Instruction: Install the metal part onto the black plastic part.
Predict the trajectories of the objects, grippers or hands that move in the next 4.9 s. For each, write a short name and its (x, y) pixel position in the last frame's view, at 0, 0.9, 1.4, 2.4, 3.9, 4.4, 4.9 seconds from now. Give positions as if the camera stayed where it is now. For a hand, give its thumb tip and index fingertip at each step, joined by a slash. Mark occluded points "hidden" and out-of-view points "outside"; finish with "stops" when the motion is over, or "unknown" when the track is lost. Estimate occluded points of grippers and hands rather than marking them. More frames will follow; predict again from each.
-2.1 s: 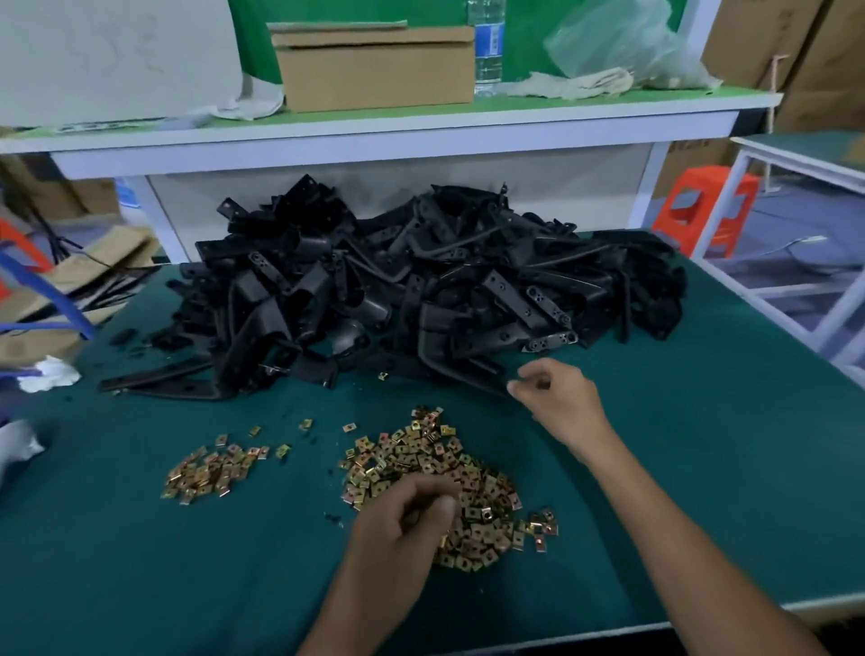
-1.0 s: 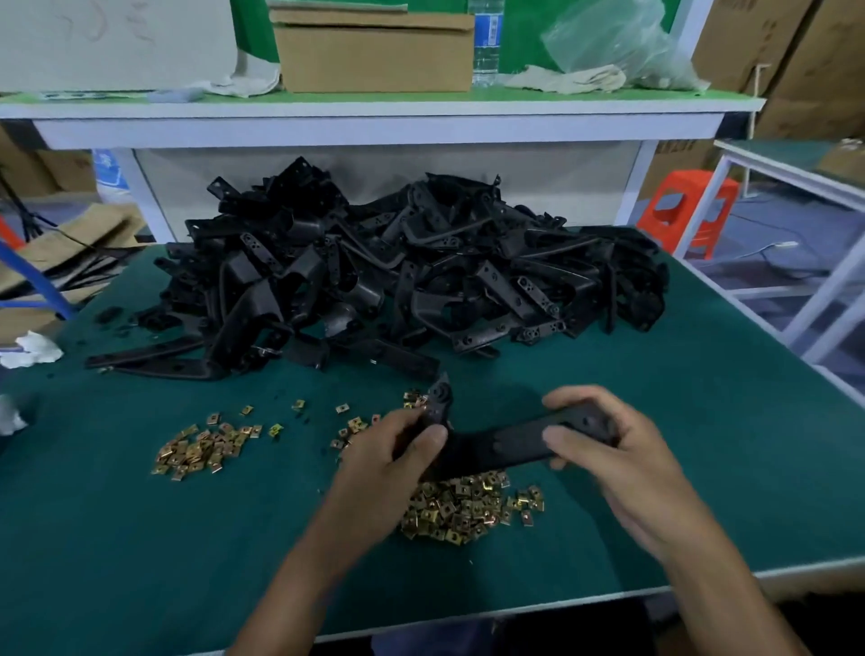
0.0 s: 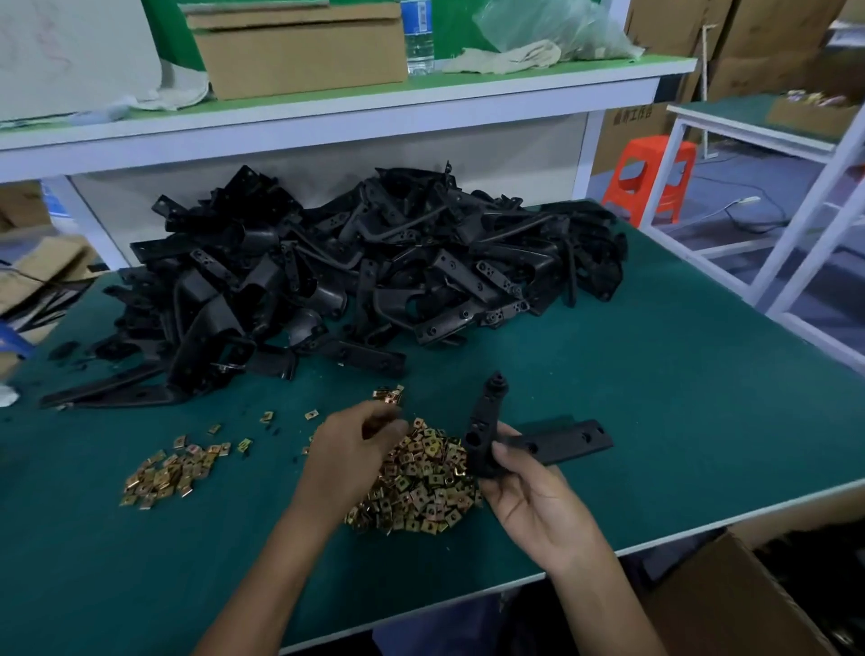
black plastic bracket: (520, 448) (513, 461) (512, 462) (517, 453) (504, 458) (503, 460) (505, 481)
small brass clip nut: hidden (451, 460) (451, 464) (464, 448) (440, 483) (433, 488) hidden
left hand: (404, 417)/(408, 412) (448, 452)/(458, 442) (442, 462)/(444, 446) (416, 424)/(417, 417) (440, 435)/(451, 430) (436, 439)/(456, 440) (465, 460)/(448, 455)
right hand: (485, 454)/(474, 425) (475, 463)/(466, 431) (471, 462)/(466, 433) (483, 450)/(488, 433) (467, 452)/(474, 456) (463, 454)/(469, 462) (477, 491)/(476, 463)

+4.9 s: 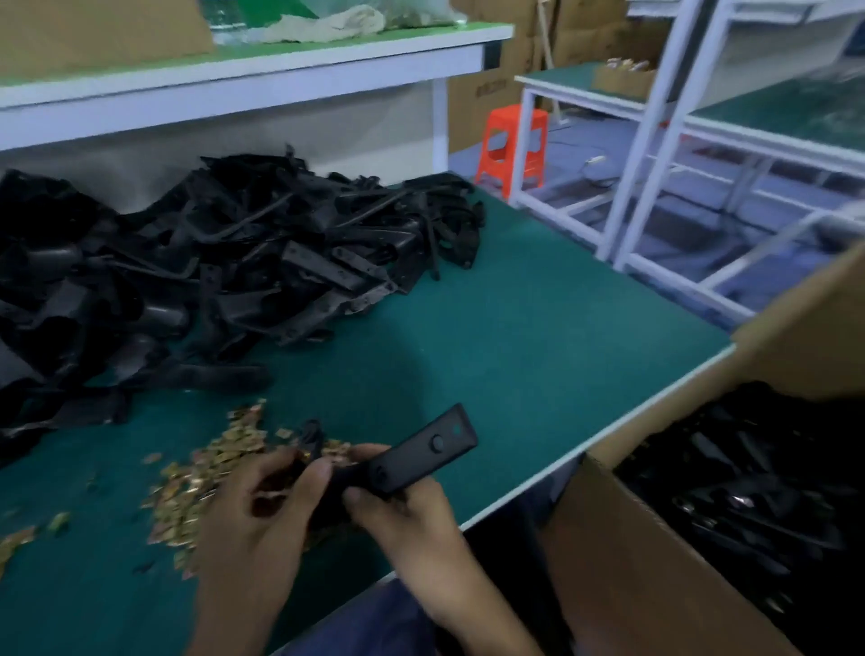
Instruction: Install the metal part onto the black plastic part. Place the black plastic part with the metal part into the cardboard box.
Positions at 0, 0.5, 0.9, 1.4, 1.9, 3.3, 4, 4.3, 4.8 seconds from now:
black plastic bracket: (311, 318) (311, 318) (305, 323) (388, 427) (442, 430) (431, 432) (416, 446) (406, 453) (398, 456)
left hand: (327, 464)/(312, 463) (344, 451)/(350, 449) (290, 342)/(276, 335) (384, 433)/(365, 431) (316, 429)/(312, 423) (252, 460)/(251, 451) (319, 476)/(325, 452) (313, 476)/(323, 459) (316, 479)/(320, 466)
right hand: (351, 491)/(345, 463) (717, 392)/(716, 375) (418, 426)/(422, 407) (379, 422)/(419, 340) (394, 421)/(393, 410) (383, 438)/(378, 437) (364, 464)/(359, 438) (347, 475)/(351, 444) (343, 478)/(348, 448)

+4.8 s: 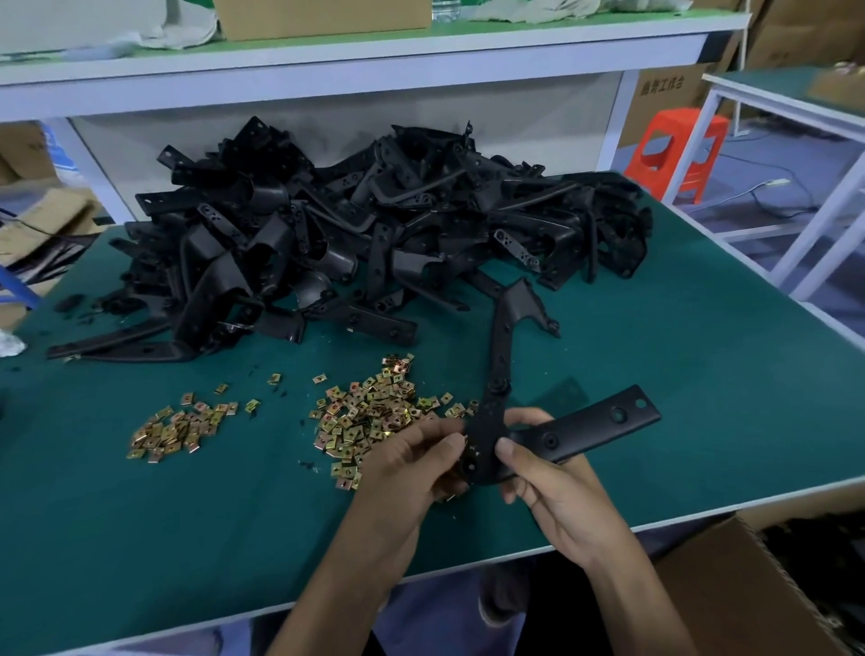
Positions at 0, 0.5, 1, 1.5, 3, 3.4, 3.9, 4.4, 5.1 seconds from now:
black plastic bracket: (535, 444) (531, 442) (542, 433) (547, 437) (524, 446) (522, 448) (628, 461) hidden hidden
black plastic bracket: (510, 311) (510, 311) (510, 311) (510, 311) (510, 311) (510, 311) (510, 311) (510, 311) (520, 351)
small brass clip nut: (465, 441) (464, 445) (478, 428) (487, 439) (457, 459) (456, 458) (558, 479) hidden hidden
small brass clip nut: hidden hidden hidden (477, 409) (458, 412) (462, 413) (566, 430) hidden hidden
left hand: (460, 441)/(467, 430) (464, 449)/(467, 428) (432, 394)/(429, 393) (473, 416)/(485, 403) (451, 411)/(461, 402) (457, 413)/(467, 409) unknown
right hand: (496, 448)/(494, 421) (489, 450)/(493, 433) (503, 433)/(507, 422) (508, 425)/(511, 427) (485, 437)/(492, 446) (490, 434)/(493, 444) (603, 457)/(611, 440) (650, 411)/(655, 386) (538, 401)/(555, 379)

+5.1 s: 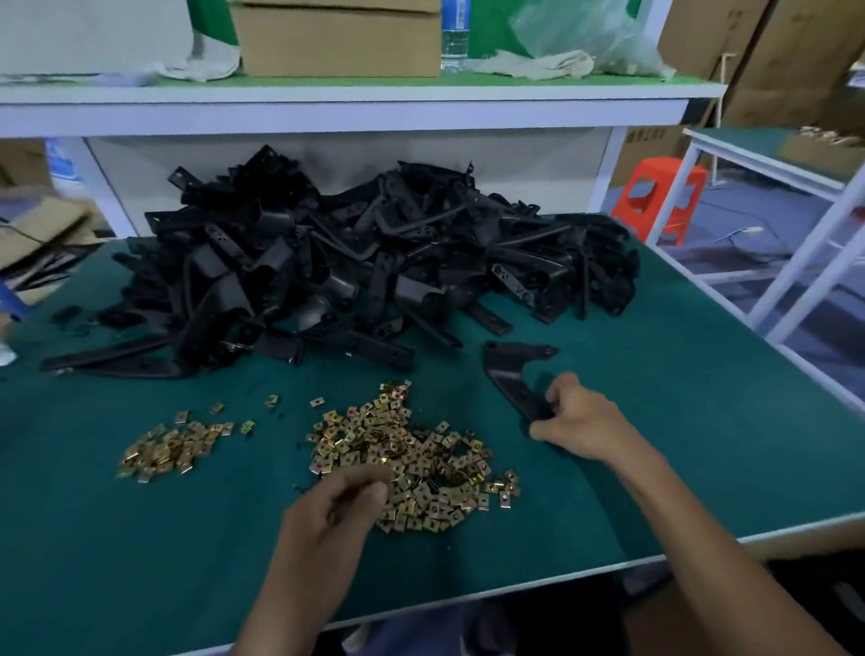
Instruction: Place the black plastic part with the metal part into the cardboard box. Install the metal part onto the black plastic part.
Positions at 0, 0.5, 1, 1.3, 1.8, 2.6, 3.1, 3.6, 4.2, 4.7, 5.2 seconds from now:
black plastic bracket: (514, 381) (513, 457) (572, 483) (560, 470) (547, 472) (537, 477) (537, 476) (531, 478) (529, 477) (520, 476) (528, 473)
small brass clip nut: hidden hidden hidden hidden (477, 439) (477, 468) (474, 478) (471, 479) (469, 482) (464, 486) (482, 476)
left hand: (382, 486)/(399, 473) (471, 472)/(464, 436) (445, 415)/(442, 402) (444, 409)/(443, 412) (479, 447)/(484, 439) (479, 474)/(490, 461) (472, 476)/(481, 458) (465, 480)/(472, 460) (464, 480)/(471, 455) (459, 487)/(465, 461) (387, 433)/(381, 427)
right hand: (532, 432)/(548, 411) (568, 487)/(557, 459) (557, 445)/(526, 435) (535, 447)/(520, 421) (525, 455)/(511, 434) (505, 475)/(493, 454) (505, 479)/(495, 457) (503, 480)/(492, 460) (500, 482)/(491, 463) (486, 482)/(489, 466) (499, 476)/(498, 462)

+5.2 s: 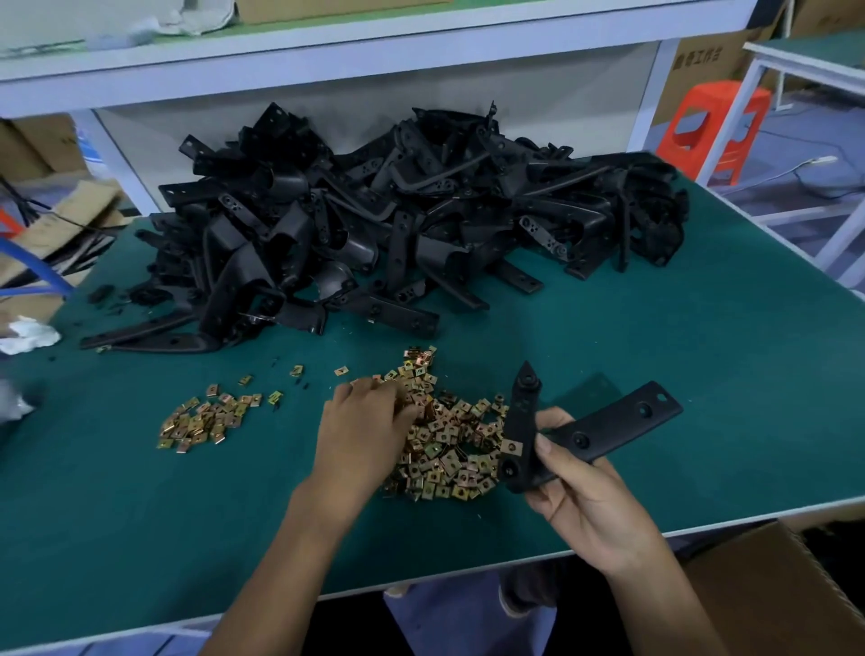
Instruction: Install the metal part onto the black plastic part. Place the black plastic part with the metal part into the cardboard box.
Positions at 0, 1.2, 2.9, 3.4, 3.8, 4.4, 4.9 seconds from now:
black plastic bracket: (389, 311) (389, 311) (389, 311) (390, 311) (526, 343) (635, 420) (625, 418)
left hand: (412, 401)/(406, 395) (475, 416)/(482, 399) (500, 405)/(502, 393) (404, 329)/(392, 292) (560, 362)/(541, 341) (498, 393)/(502, 372) (498, 392)/(496, 391)
right hand: (529, 446)/(529, 431) (528, 449)/(525, 431) (788, 476)/(795, 448) (551, 410)/(551, 396) (499, 422)/(528, 390) (675, 397)/(627, 362) (585, 405)/(581, 375)

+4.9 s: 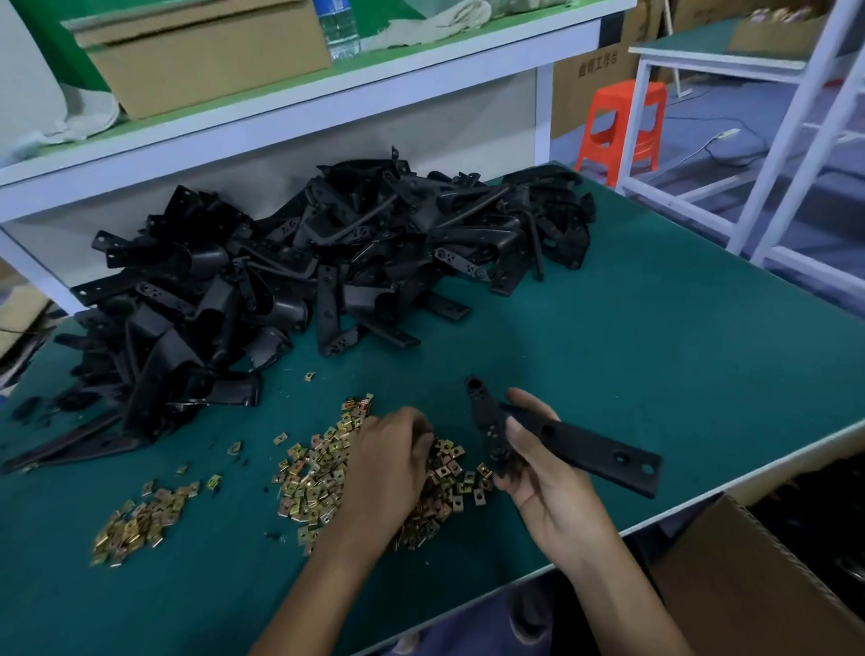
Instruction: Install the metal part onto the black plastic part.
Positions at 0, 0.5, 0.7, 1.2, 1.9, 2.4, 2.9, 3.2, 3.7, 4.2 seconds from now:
black plastic bracket: (543, 433) (532, 433) (516, 429) (506, 441) (504, 439) (498, 439) (499, 438) (502, 439) (498, 444) (496, 444)
small brass clip nut: hidden hidden (429, 453) (447, 471) (460, 466) (454, 470) (454, 469) (461, 474) (457, 477) (453, 481)
left hand: (432, 429)/(432, 428) (419, 417)/(420, 419) (420, 451)/(436, 437) (445, 478)/(450, 463) (375, 423)/(371, 399) (366, 436)/(359, 430) (327, 430)/(348, 436) (392, 436)/(414, 435) (422, 449)/(424, 431) (428, 443)/(424, 430)
right hand: (504, 429)/(500, 397) (498, 440)/(490, 397) (471, 438)/(454, 420) (465, 449)/(439, 442) (470, 449)/(442, 433) (466, 451)/(437, 447) (463, 451)/(440, 447) (462, 442)/(431, 438) (468, 444)/(442, 448) (457, 446)/(425, 445)

